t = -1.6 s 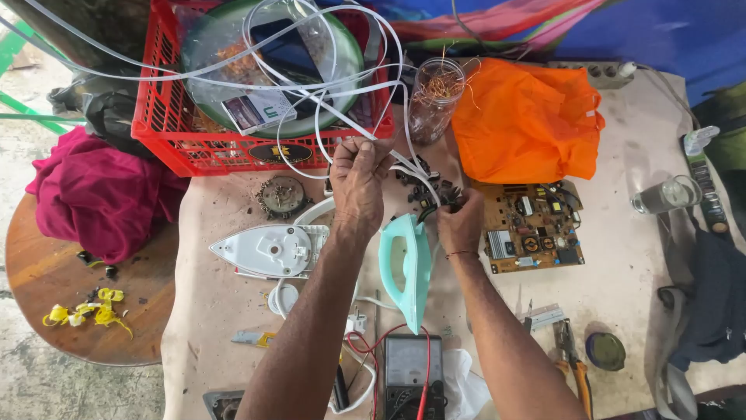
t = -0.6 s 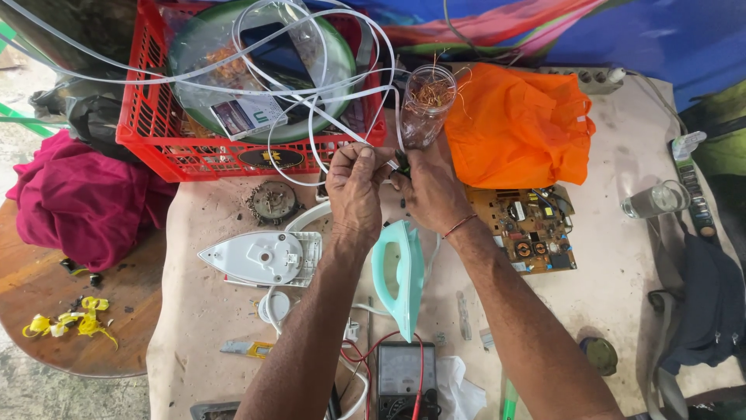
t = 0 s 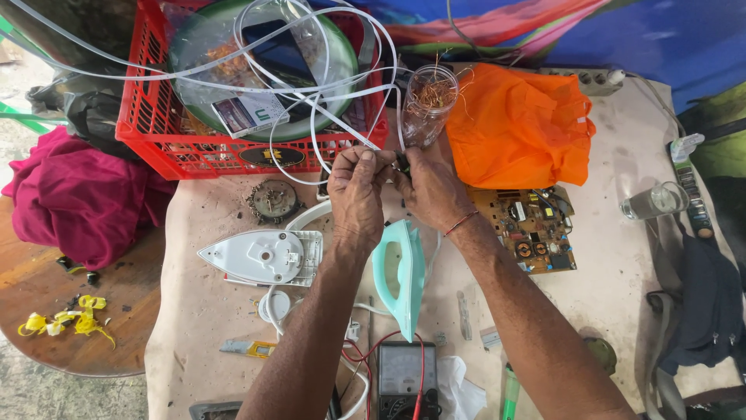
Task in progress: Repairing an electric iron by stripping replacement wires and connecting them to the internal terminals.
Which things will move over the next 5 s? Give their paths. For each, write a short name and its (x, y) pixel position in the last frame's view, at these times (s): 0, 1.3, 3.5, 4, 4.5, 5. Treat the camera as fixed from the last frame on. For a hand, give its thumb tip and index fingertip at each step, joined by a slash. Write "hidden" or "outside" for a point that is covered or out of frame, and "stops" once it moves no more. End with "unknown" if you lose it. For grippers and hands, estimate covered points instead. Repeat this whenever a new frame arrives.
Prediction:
green-handled wire cutters: (402, 165) (458, 254) stops
long looped white cable: (326, 105) (329, 132) stops
thin copper wire strand: hidden (334, 400) hidden hidden outside outside
left hand: (369, 153)/(369, 156) outside/(318, 416) (166, 405)/(162, 405) outside outside outside
right hand: (396, 176)/(405, 164) (364, 410)/(349, 385) outside outside outside outside

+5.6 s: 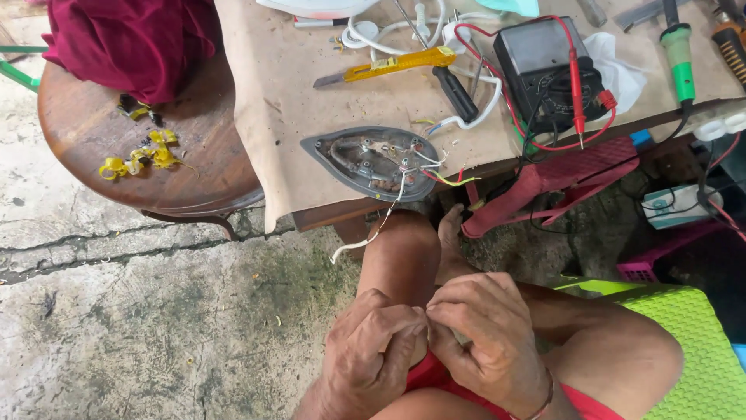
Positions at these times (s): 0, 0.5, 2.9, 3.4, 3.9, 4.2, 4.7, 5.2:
thin copper wire strand: (424, 312) hidden hidden hidden hidden hidden hidden (515, 261)
yellow utility knife: (388, 66) (388, 66) (388, 66) (388, 66) (388, 66) (388, 66) (416, 4) (540, 292)
left hand: (413, 319)/(417, 317) (449, 275)/(448, 270) unknown
right hand: (431, 314)/(430, 319) (481, 307)/(484, 274) (477, 186)/(452, 182) (510, 185)/(469, 172) (503, 153)/(480, 165) (406, 80)/(387, 31) (444, 28)/(438, 14) (556, 301)/(527, 254)

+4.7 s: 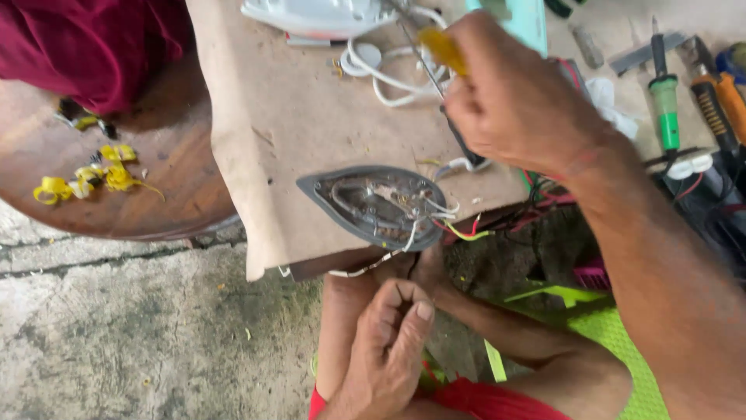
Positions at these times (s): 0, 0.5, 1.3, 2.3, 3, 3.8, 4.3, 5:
thin copper wire strand: hidden (530, 323) (532, 339) (502, 320) (506, 325) (519, 364) (511, 330) (537, 343)
yellow utility knife: (441, 49) (536, 352) (524, 364) (539, 369) (545, 372) (538, 392) (576, 392) (588, 406)
left hand: (425, 304)/(428, 318) (520, 322)/(512, 326) (522, 341)/(517, 340) (485, 328)/(485, 332) (494, 332)/(491, 338) (513, 368)/(503, 372) (501, 336)/(493, 342) (495, 347)/(507, 347)
right hand: (471, 79)/(465, 63) (573, 368)/(535, 307) (552, 370)/(513, 330) (565, 380)/(543, 324) (571, 384)/(546, 326) (564, 410)/(511, 362) (599, 401)/(564, 347) (606, 374)/(578, 334)

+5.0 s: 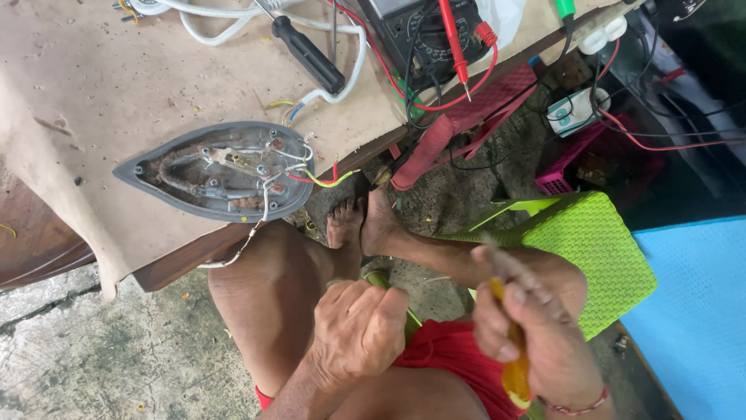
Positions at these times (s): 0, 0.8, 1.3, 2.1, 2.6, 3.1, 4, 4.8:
thin copper wire strand: (429, 281) (438, 290) (444, 296) (425, 302) (430, 282) (451, 266) (447, 276) (435, 310)
yellow utility knife: (508, 327) (507, 325) (455, 326) (467, 315) (464, 355) (514, 316) (528, 317) (543, 297)
left hand: (382, 299)/(399, 295) (384, 276)/(385, 273) (417, 308)/(410, 316) (407, 309)/(404, 317) (408, 299)/(409, 298) (395, 281)/(400, 286) (422, 282)/(427, 287) (430, 321)/(432, 332)
right hand: (509, 294)/(479, 257) (507, 314)/(479, 265) (467, 339)/(422, 304) (476, 325)/(434, 293) (466, 337)/(416, 281) (511, 283)/(475, 247) (528, 295)/(502, 252) (552, 287)/(518, 248)

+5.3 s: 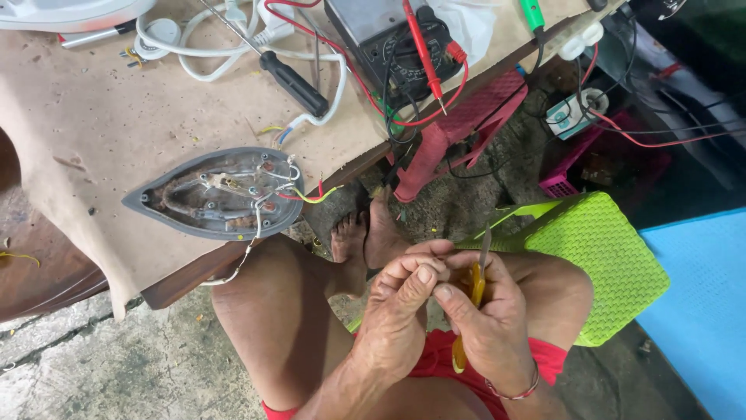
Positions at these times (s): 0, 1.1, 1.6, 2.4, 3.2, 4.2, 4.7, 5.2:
thin copper wire strand: (443, 275) (430, 272) (438, 272) (411, 269) (416, 262) (445, 264) (414, 259) (409, 253)
yellow utility knife: (473, 297) (492, 271) (495, 276) (457, 331) (488, 303) (498, 284) (448, 282) (456, 306)
left hand: (428, 273)/(441, 273) (416, 283)/(411, 253) (412, 275)/(414, 269) (396, 278)/(401, 286) (391, 282)/(394, 290) (379, 286)/(385, 295) (390, 270)/(410, 263) (399, 280)/(396, 296)
right hand: (440, 288)/(450, 267) (459, 282)/(475, 247) (466, 281)/(477, 246) (443, 304)/(405, 263) (477, 277)/(445, 239) (494, 272)/(456, 235) (451, 298)/(419, 255) (459, 314)/(414, 255)

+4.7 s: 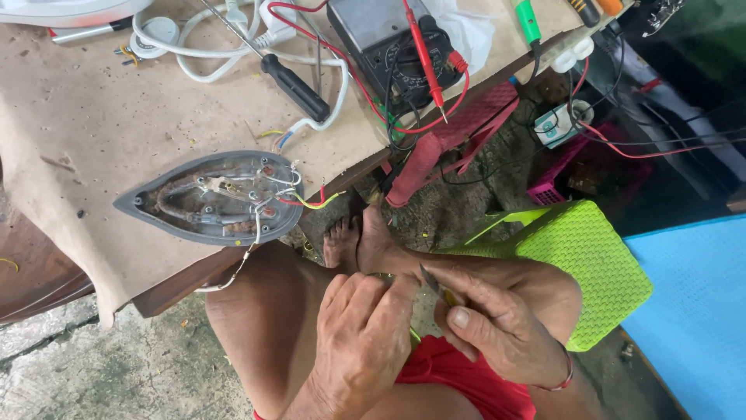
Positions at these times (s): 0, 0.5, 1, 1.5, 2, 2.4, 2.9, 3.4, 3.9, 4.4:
thin copper wire strand: (416, 276) (410, 268) (386, 307) (386, 298) (387, 285) (371, 289) (363, 292) (384, 298) (378, 303) (374, 292)
yellow utility knife: (449, 299) (457, 323) (453, 327) (433, 354) (438, 361) (475, 308) (485, 300) (426, 338) (418, 338) (450, 334)
left hand: (392, 287)/(412, 280) (400, 296)/(396, 311) (370, 330)/(369, 337) (365, 317)/(364, 329) (370, 311)/(365, 323) (353, 310)/(353, 309) (353, 310)/(353, 309) (366, 325)/(364, 335) (362, 323)/(358, 335) (364, 304)/(366, 317)
right hand: (453, 316)/(419, 271) (461, 332)/(413, 270) (441, 316)/(395, 289) (413, 335)/(371, 307) (421, 340)/(379, 297) (472, 279)/(436, 244) (490, 283)/(452, 235) (418, 341)/(375, 312) (427, 350)/(381, 298) (448, 319)/(408, 278)

